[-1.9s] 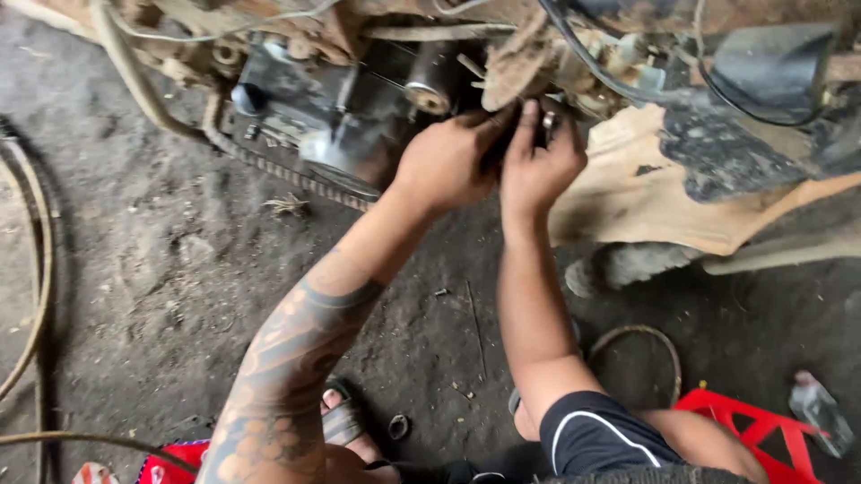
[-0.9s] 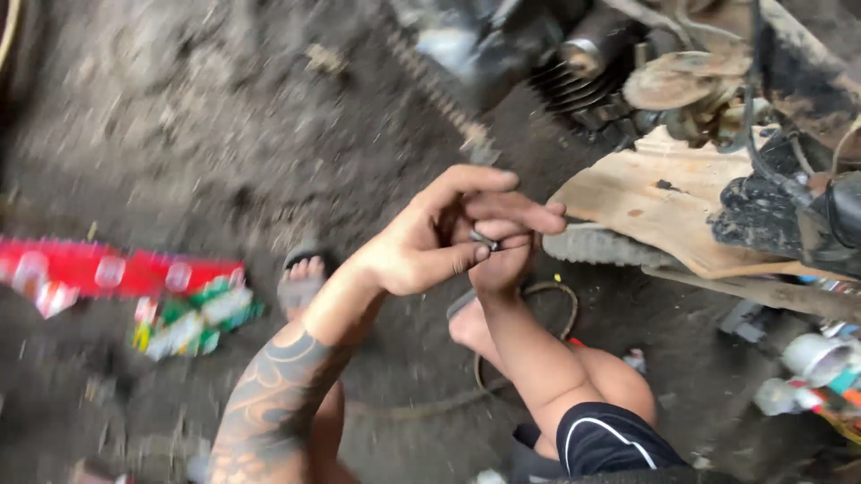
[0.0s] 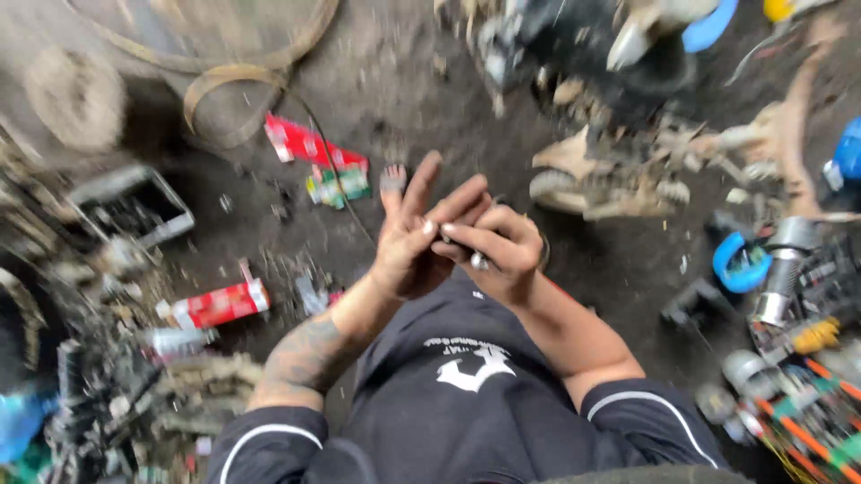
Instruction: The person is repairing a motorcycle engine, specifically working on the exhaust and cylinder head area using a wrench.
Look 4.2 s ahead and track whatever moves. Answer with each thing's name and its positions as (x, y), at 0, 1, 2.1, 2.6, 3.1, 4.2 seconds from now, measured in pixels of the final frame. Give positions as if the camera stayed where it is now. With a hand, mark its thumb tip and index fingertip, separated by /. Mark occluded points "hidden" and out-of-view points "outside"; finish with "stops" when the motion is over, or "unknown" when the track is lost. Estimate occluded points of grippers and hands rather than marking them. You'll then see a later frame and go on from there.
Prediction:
small silver wrench: (478, 259) hidden hidden (609, 133) hidden hidden
left hand: (440, 230)/(417, 169) (321, 305)/(316, 301) (307, 285)/(306, 275) (314, 300)/(316, 292) (322, 307)/(308, 291) (318, 272)/(320, 266)
right hand: (445, 243)/(446, 223) (638, 115)/(654, 121) unknown

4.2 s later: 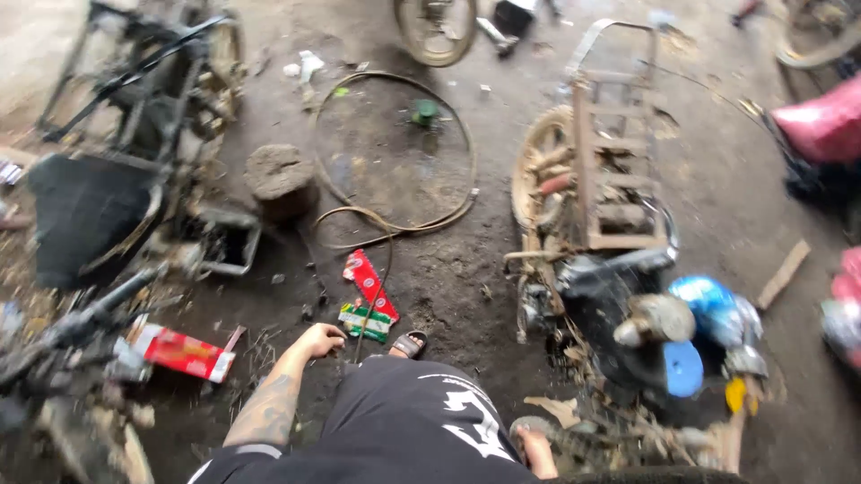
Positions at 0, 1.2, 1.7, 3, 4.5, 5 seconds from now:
left hand: (348, 341)/(351, 340) outside outside outside outside outside
right hand: (514, 423)/(517, 432) outside outside outside outside outside

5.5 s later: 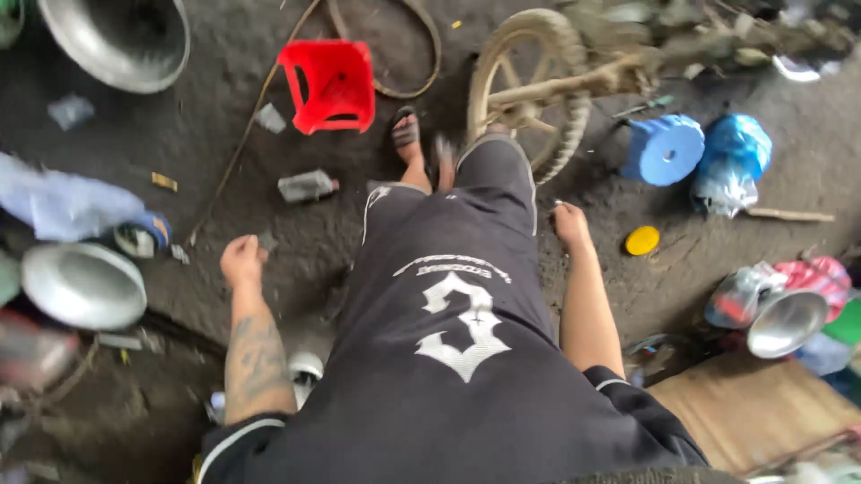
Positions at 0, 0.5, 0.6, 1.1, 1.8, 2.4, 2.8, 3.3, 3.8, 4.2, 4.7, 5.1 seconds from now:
small silver wrench: (557, 204) (574, 146) (583, 106) (544, 106) outside outside outside outside outside outside outside outside
left hand: (258, 233)/(251, 231) (328, 85)/(322, 56) (313, 56)/(309, 23) outside outside outside outside outside outside outside outside outside
right hand: (554, 209)/(550, 208) (559, 146)/(566, 153) (571, 105)/(580, 114) (536, 95)/(534, 106) outside outside outside outside outside outside outside outside

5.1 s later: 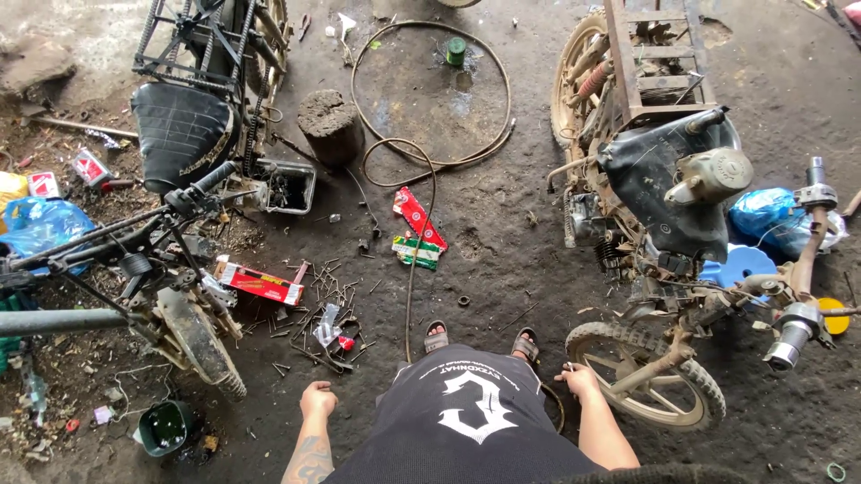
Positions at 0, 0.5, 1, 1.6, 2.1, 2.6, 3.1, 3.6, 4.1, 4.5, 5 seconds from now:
small silver wrench: (568, 367) (568, 372) (567, 370) (566, 369) (566, 369) (567, 366) (567, 364) (574, 355) (576, 348) (563, 389) hidden
left hand: (332, 396)/(334, 383) (331, 389)/(333, 375) (335, 383)/(333, 369) (348, 370)/(346, 379) (350, 372)/(349, 375) (351, 374)/(348, 375) (352, 372)/(348, 373) (347, 382)/(340, 378) (347, 390)/(341, 385) (369, 388)/(364, 382) (407, 330)/(399, 321)
right hand: (565, 369)/(564, 366) (560, 374)/(563, 371) (557, 371)/(560, 368) (558, 372)/(555, 376) (559, 372)/(557, 375) (560, 369)/(557, 373) (558, 372)/(562, 378) (568, 353)/(570, 359) (569, 349)/(568, 346) (557, 394)/(559, 393) outside

